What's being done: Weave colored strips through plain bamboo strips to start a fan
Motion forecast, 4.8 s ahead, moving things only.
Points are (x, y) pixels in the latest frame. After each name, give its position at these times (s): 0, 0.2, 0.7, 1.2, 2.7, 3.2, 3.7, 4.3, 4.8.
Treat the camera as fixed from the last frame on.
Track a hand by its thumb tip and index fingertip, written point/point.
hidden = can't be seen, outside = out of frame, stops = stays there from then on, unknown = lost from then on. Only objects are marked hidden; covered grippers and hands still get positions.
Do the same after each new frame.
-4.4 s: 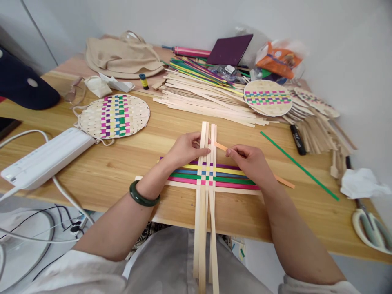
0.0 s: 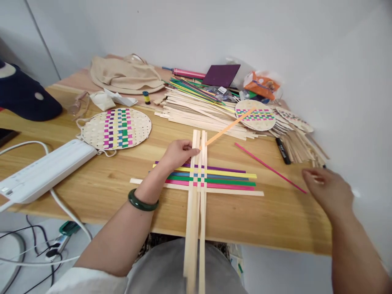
woven lattice of plain and colored bamboo strips: (198, 178) (201, 185) (201, 184) (203, 185) (204, 187) (207, 189) (208, 190) (208, 189) (205, 186)
orange bamboo strip: (229, 127) (241, 137) (243, 160) (240, 163) (237, 165) (238, 165) (239, 165) (237, 165) (235, 167)
left hand: (202, 151)/(196, 154) (209, 158)/(201, 160) (207, 154)/(202, 156) (209, 158)/(205, 153) (209, 164)/(204, 163) (211, 164)/(207, 158) (209, 162)/(204, 156) (208, 161)/(205, 157) (200, 150)/(203, 144)
right hand: (299, 172)/(298, 172) (256, 146)/(255, 134) (226, 157)/(226, 161) (225, 161)/(225, 166) (225, 163)/(225, 167) (230, 164)/(228, 167) (231, 165)/(228, 166) (230, 165)/(227, 166) (235, 169)/(236, 171)

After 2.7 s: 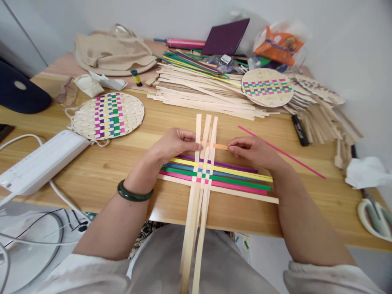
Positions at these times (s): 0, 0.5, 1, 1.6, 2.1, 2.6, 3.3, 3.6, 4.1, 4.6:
orange bamboo strip: (241, 150) (242, 150) (243, 151) (241, 150) (239, 152) (240, 148) (221, 152) (212, 150) (211, 150) (210, 152)
left hand: (206, 151)/(201, 149) (208, 150)/(204, 144) (206, 148)/(201, 142) (205, 147)/(203, 142) (197, 135)/(200, 128) (219, 188)/(204, 154) (221, 190)/(204, 154) (219, 185)/(206, 154) (209, 158)/(205, 149) (208, 156)/(203, 154)
right hand: (227, 148)/(227, 153) (232, 150)/(230, 153) (233, 150)/(231, 152) (232, 150)/(230, 152) (239, 154)/(240, 157) (238, 148)/(235, 150) (227, 153)/(224, 155) (220, 154)/(217, 151) (212, 164)/(214, 150) (212, 164)/(214, 155)

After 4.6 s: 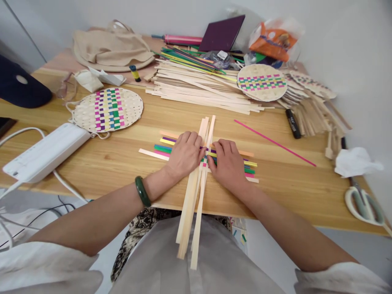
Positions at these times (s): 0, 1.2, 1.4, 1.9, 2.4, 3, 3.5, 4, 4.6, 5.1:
left hand: (205, 147)/(201, 146) (198, 154)/(197, 140) (200, 147)/(196, 139) (202, 148)/(196, 143) (201, 147)/(198, 146) (197, 150)/(196, 135) (208, 163)/(201, 141) (208, 164)/(202, 144) (209, 163)/(202, 142) (176, 135)/(176, 125)
right hand: (209, 155)/(211, 147) (208, 154)/(207, 144) (208, 148)/(207, 140) (205, 148)/(207, 142) (207, 148)/(207, 148) (217, 144)/(212, 139) (211, 151)/(207, 145) (211, 151)/(208, 146) (210, 150)/(207, 148) (261, 133)/(264, 128)

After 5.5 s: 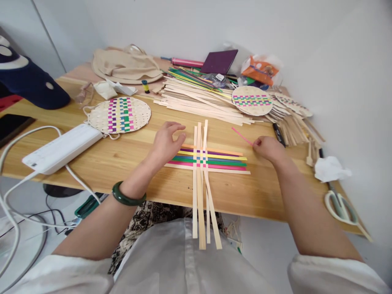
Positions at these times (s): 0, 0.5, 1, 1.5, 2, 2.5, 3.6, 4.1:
pink bamboo strip: (262, 149) (265, 140) (223, 146) (218, 142) (224, 131) (239, 141) (233, 138) (232, 138)
left hand: (184, 133)/(185, 128) (191, 125)/(195, 123) (191, 126)/(195, 125) (200, 132)/(191, 120) (203, 140)/(202, 132) (203, 136)/(200, 133) (205, 137)/(201, 134) (206, 135)/(202, 134)
right hand: (256, 146)/(254, 147) (257, 137)/(251, 135) (206, 137)/(209, 143) (203, 134)/(207, 140) (219, 124)/(216, 125) (222, 135)/(219, 137) (221, 138)/(217, 139) (221, 138)/(217, 142)

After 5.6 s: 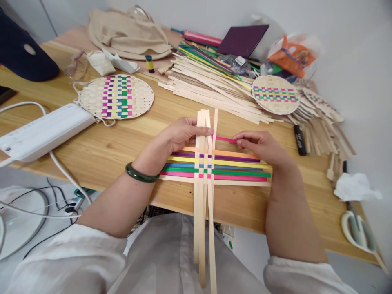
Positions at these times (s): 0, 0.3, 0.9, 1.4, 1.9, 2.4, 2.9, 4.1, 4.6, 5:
pink bamboo strip: (248, 145) (248, 147) (260, 147) (264, 145) (268, 143) (275, 143) (284, 145) (251, 143) (244, 140) (244, 141)
left hand: (219, 135)/(212, 132) (219, 136)/(213, 132) (215, 135)/(210, 137) (213, 138)/(213, 133) (214, 140)/(212, 134) (210, 137)/(209, 130) (209, 138)/(209, 130) (215, 142)/(213, 134) (218, 142)/(217, 134) (218, 139)/(216, 133)
right hand: (235, 142)/(231, 144) (235, 145)/(229, 146) (234, 142)/(230, 146) (237, 141)/(234, 144) (242, 140)/(240, 143) (245, 140)/(241, 143) (245, 141)/(242, 144) (234, 138)/(229, 142) stops

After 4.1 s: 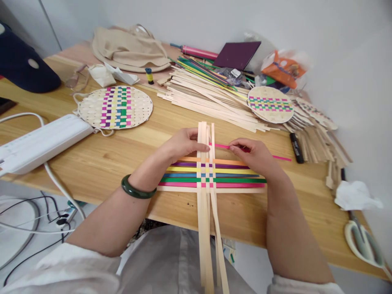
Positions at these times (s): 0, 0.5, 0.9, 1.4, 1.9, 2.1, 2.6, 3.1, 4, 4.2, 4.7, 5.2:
pink bamboo strip: (248, 152) (241, 150) (241, 150) (242, 149) (242, 149) (243, 149) (250, 152) (249, 152) (253, 154) (252, 155) (254, 155) (237, 158)
left hand: (212, 152)/(210, 143) (215, 152)/(214, 144) (215, 149)/(213, 143) (215, 148)/(210, 144) (212, 147)/(210, 143) (212, 147)/(211, 142) (210, 146)/(207, 143) (208, 150)/(206, 142) (202, 150)/(200, 145) (200, 151)/(200, 147) (205, 149)/(203, 148) (209, 138)/(203, 148)
right hand: (231, 147)/(227, 151) (231, 149)/(226, 151) (231, 149)/(226, 152) (232, 148)/(229, 152) (232, 148)/(229, 152) (233, 148)/(229, 151) (231, 150)/(227, 153) (230, 150)/(227, 153) (231, 151)/(228, 155) (230, 152)/(227, 155) (231, 151)/(229, 155) (222, 155)/(217, 154)

